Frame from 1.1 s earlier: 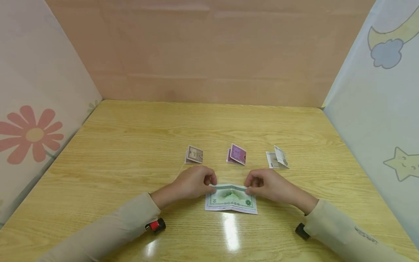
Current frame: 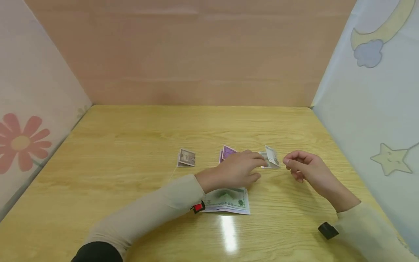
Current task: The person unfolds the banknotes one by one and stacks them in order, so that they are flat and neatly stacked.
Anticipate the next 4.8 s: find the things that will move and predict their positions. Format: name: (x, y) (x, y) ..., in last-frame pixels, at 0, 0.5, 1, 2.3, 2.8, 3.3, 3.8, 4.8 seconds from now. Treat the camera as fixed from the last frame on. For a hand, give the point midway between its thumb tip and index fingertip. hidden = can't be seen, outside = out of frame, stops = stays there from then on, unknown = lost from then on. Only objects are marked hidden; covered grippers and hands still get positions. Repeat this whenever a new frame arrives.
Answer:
pale gray 1 banknote: (270, 157) (272, 157) (271, 158) (271, 154) (262, 154) (255, 159) (247, 162) (226, 160)
left hand: (268, 173) (268, 174) (265, 175) (265, 166) (251, 152) (251, 150) (243, 153) (225, 151)
right hand: (289, 163) (299, 163) (286, 154) (284, 148) (278, 148) (272, 153) (267, 148) (255, 160)

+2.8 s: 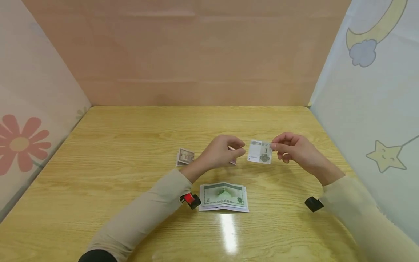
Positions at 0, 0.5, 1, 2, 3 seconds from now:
pale gray 1 banknote: (260, 152) (253, 157) (245, 160) (227, 158) (231, 163)
left hand: (249, 150) (250, 149) (241, 151) (224, 150) (218, 151)
right hand: (276, 147) (270, 151) (265, 147) (253, 158) (255, 158)

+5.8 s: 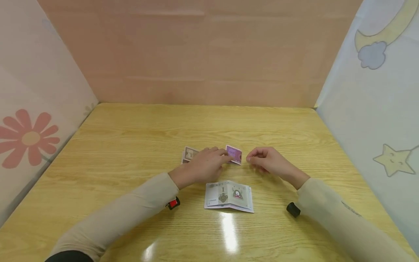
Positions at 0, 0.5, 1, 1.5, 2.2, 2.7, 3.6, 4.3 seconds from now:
magenta banknote: (234, 154) (233, 156) (232, 156) (232, 155) (232, 153) (231, 157) (226, 163) (225, 162)
left hand: (231, 164) (228, 168) (228, 168) (227, 167) (222, 148) (226, 153) (220, 157) (209, 157)
right hand: (252, 162) (248, 155) (245, 153) (244, 150) (246, 148) (245, 152) (230, 148) (244, 158)

